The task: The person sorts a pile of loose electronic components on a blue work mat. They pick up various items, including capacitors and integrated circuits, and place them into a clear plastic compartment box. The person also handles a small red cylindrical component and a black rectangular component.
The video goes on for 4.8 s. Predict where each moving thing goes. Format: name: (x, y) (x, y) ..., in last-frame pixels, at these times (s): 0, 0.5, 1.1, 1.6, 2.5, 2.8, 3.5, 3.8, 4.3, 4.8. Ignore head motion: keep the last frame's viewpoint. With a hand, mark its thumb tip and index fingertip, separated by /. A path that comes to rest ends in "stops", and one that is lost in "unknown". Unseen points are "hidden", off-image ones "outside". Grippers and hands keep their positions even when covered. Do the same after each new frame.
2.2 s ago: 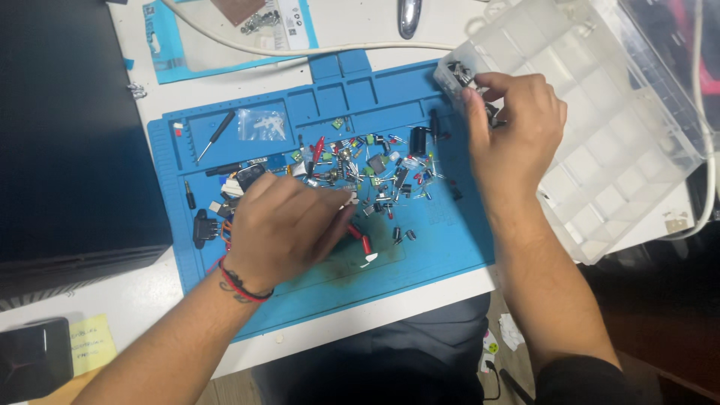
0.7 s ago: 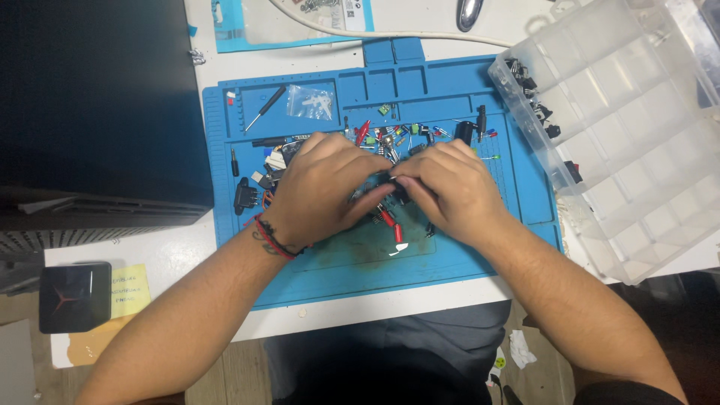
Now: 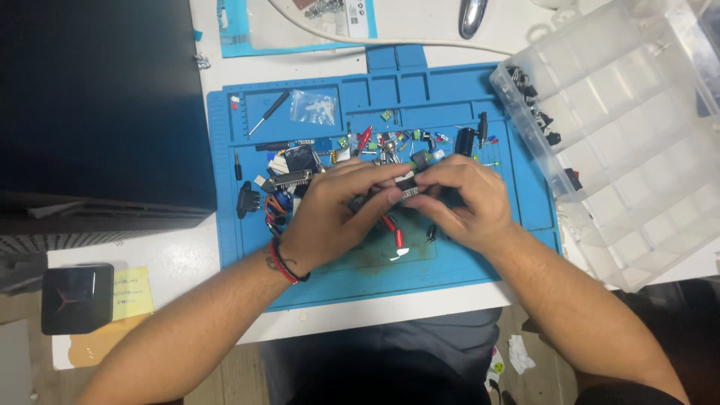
black rectangular component with pins: (407, 185) (409, 195) (410, 200) hidden hidden hidden hidden hidden hidden hidden
pile of loose electronic components: (377, 158) (377, 158) (377, 158) (377, 158) (377, 158) (377, 158) (354, 184) stops
left hand: (396, 192)/(411, 165) (402, 200)/(410, 189) (398, 202)/(407, 192) (392, 203)/(406, 171) (396, 204)/(400, 192) (373, 176)/(372, 155) (331, 170)/(311, 117) (339, 219)/(330, 140) (340, 207)/(332, 161) (336, 191)/(281, 101)
right hand: (408, 198)/(417, 179) (408, 199)/(413, 191) (403, 201)/(411, 195) (511, 132)/(521, 152) (482, 146)/(501, 166) (452, 160)/(471, 168) (374, 179)/(358, 137) (386, 171)/(387, 160) (386, 180)/(373, 141) (408, 138)/(434, 105)

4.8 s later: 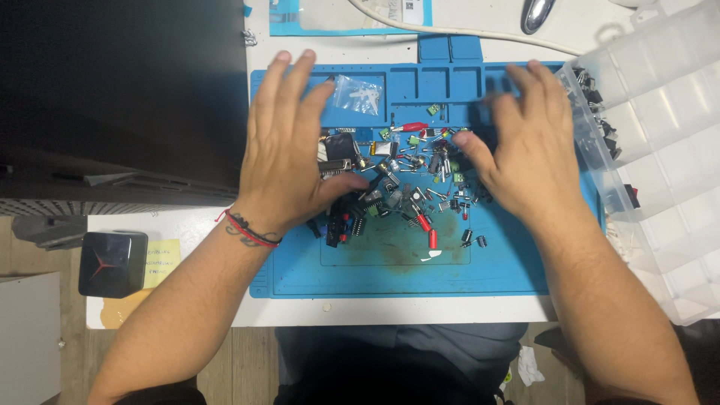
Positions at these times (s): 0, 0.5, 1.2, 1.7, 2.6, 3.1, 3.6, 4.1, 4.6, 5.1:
left hand: (379, 185)/(331, 85) (365, 167)/(330, 128) (371, 176)/(341, 109) (362, 170)/(337, 134) (353, 162)/(336, 149) (352, 164)/(334, 132) (351, 165)/(332, 139) (354, 166)/(331, 135) (360, 173)/(334, 104) (363, 169)/(337, 126)
right hand: (458, 135)/(488, 102) (478, 117)/(538, 60) (446, 153)/(477, 121) (448, 148)/(478, 125) (457, 137)/(493, 96) (459, 140)/(496, 93) (461, 140)/(505, 99) (462, 136)/(514, 84) (465, 140)/(528, 83) (449, 155)/(515, 83)

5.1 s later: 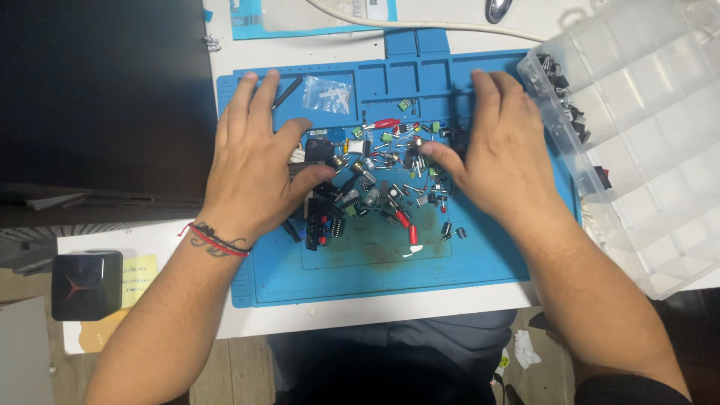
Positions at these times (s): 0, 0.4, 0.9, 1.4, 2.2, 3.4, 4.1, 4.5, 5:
pile of loose electronic components: (372, 178) (372, 178) (372, 178) (372, 178) (372, 168) (372, 169) (370, 169) (369, 163) (369, 163)
left hand: (336, 169)/(308, 127) (337, 171)/(308, 127) (337, 173)/(304, 128) (364, 211)/(350, 207) (370, 197)/(363, 199) (353, 179)/(360, 176) (371, 193)/(365, 185) (363, 184)/(356, 189) (373, 185)/(358, 187)
right hand: (421, 149)/(480, 73) (417, 148)/(465, 113) (412, 151)/(461, 120) (413, 154)/(464, 123) (386, 198)/(391, 190) (391, 191)/(397, 192) (393, 176)/(397, 177) (390, 188)/(390, 191) (387, 184)/(390, 185)

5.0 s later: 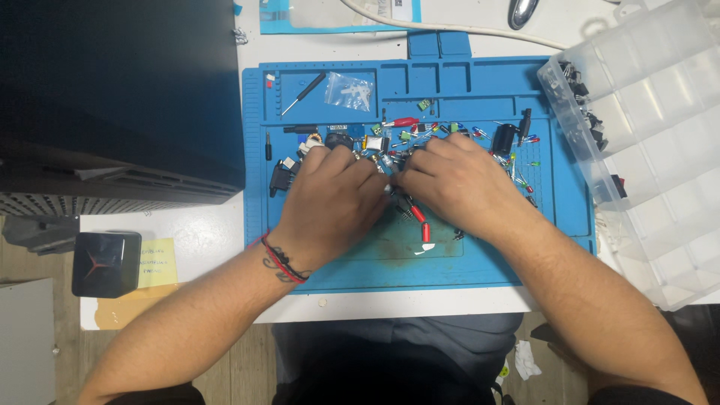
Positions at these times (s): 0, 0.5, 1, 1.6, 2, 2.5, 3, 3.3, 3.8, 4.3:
blue LED: hidden hidden (400, 182) (401, 183) (402, 183) (401, 178) (399, 178) (401, 183) (398, 182) (413, 189)
left hand: (391, 181)/(376, 183) (390, 186)/(378, 185) (396, 183)/(388, 180) (393, 188)/(397, 180) (391, 186)/(395, 178) (392, 184)/(396, 178) (390, 186)/(394, 178) (392, 186)/(396, 181) (390, 186)/(394, 181) (399, 192)/(402, 186)

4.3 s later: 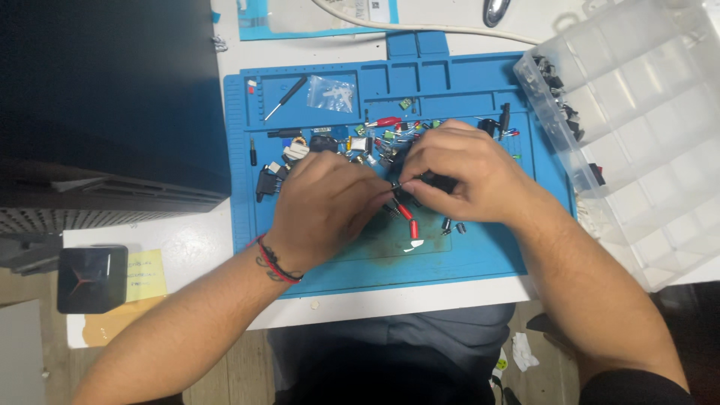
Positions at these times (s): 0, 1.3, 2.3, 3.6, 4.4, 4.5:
blue LED: (397, 187) (651, 243) hidden hidden hidden hidden
left hand: (384, 191)/(386, 184) (403, 223)/(407, 224) (399, 230)/(413, 226) (412, 239)/(413, 236) stops
right hand: (399, 181)/(402, 182) (666, 262)/(673, 269) (415, 240)/(419, 238) (429, 239)/(429, 241) stops

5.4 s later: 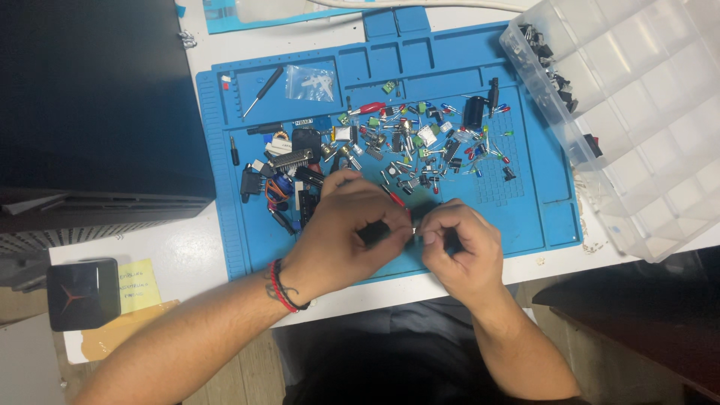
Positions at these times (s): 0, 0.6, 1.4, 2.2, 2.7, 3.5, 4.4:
blue LED: (415, 231) (413, 231) hidden (658, 227) hidden hidden hidden
left hand: (407, 231)/(399, 240) (406, 231)/(407, 233) (406, 238)/(403, 224) (405, 224)/(399, 216) (405, 226)/(397, 218) (404, 234)/(396, 228) (417, 234)/(410, 220)
right hand: (427, 231)/(428, 236) (425, 232)/(424, 234) (549, 246)/(545, 245) (698, 244)/(687, 240) (716, 256)/(713, 243) (470, 185)/(489, 145) (468, 193)/(485, 168)

